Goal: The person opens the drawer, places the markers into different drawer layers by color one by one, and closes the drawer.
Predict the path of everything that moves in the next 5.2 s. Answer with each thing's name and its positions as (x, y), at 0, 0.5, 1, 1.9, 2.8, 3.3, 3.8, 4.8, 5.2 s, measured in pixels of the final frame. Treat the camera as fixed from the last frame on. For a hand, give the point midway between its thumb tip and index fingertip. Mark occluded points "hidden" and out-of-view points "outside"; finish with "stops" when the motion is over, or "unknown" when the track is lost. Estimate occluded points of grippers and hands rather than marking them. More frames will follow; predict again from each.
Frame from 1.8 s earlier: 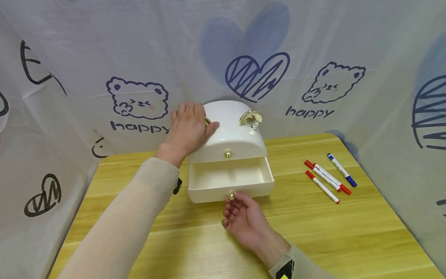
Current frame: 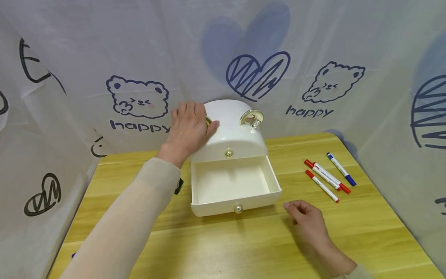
red-capped white marker: (323, 186) (323, 186) (323, 186) (323, 186) (318, 185) (317, 184) (315, 175) (290, 156) (244, 165)
right hand: (280, 201) (320, 188) (322, 188) (319, 188) (316, 188) (315, 186) (315, 176) (292, 159) (251, 166)

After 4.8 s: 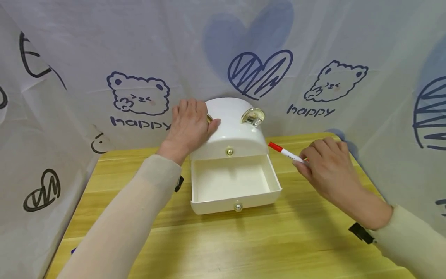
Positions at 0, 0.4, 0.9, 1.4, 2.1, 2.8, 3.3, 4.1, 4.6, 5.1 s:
red-capped white marker: (291, 156) (245, 163) (224, 175) (224, 177) (224, 177) (223, 187) (218, 194) stops
right hand: (293, 159) (252, 165) (232, 175) (232, 176) (232, 177) (230, 175) (258, 165) (329, 175) (326, 181) (324, 183)

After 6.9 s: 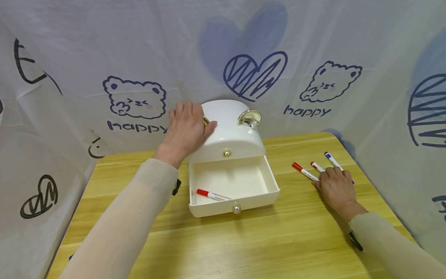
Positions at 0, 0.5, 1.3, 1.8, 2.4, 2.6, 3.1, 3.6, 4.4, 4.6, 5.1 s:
red-capped white marker: (311, 176) (310, 173) (305, 155) (278, 154) (242, 164) (238, 167) (232, 174) (231, 176) (232, 188) stops
right hand: (313, 181) (312, 177) (311, 160) (287, 159) (254, 167) (250, 169) (243, 175) (242, 176) (250, 168) (263, 166) (297, 163)

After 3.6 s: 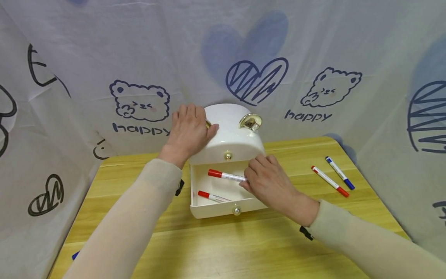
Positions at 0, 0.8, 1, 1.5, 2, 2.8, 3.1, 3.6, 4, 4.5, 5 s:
red-capped white marker: (232, 177) (232, 190) stops
right hand: (243, 178) (251, 171) (263, 168) (297, 166) (317, 174) (328, 184) (328, 184) (327, 183) (325, 183) (323, 180) (322, 179)

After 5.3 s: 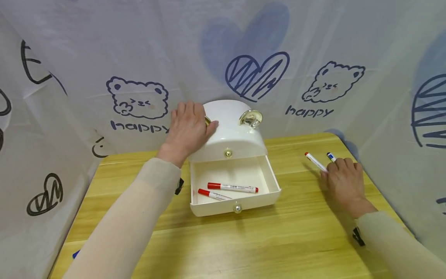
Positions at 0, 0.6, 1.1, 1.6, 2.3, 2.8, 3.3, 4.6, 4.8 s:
red-capped white marker: (323, 169) (312, 160) (294, 157) (264, 159) (238, 172) (238, 174) (240, 182) stops
right hand: (320, 170) (311, 160) (296, 158) (268, 159) (244, 171) (243, 173) (243, 172) (261, 192) (260, 201)

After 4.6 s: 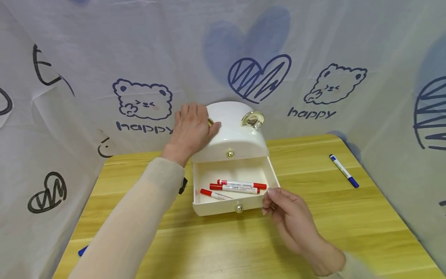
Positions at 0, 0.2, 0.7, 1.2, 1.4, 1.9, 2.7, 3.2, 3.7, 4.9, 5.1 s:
white drawer with gold knob: (236, 187) (236, 187) (236, 187) (236, 187) (236, 187) (236, 186) (235, 184) (234, 180) (232, 174) (231, 168) (231, 168)
right hand: (262, 191) (261, 201) (244, 209) (238, 206) (237, 205) (237, 204) (236, 200) (234, 193) (232, 181) (229, 168) (229, 168)

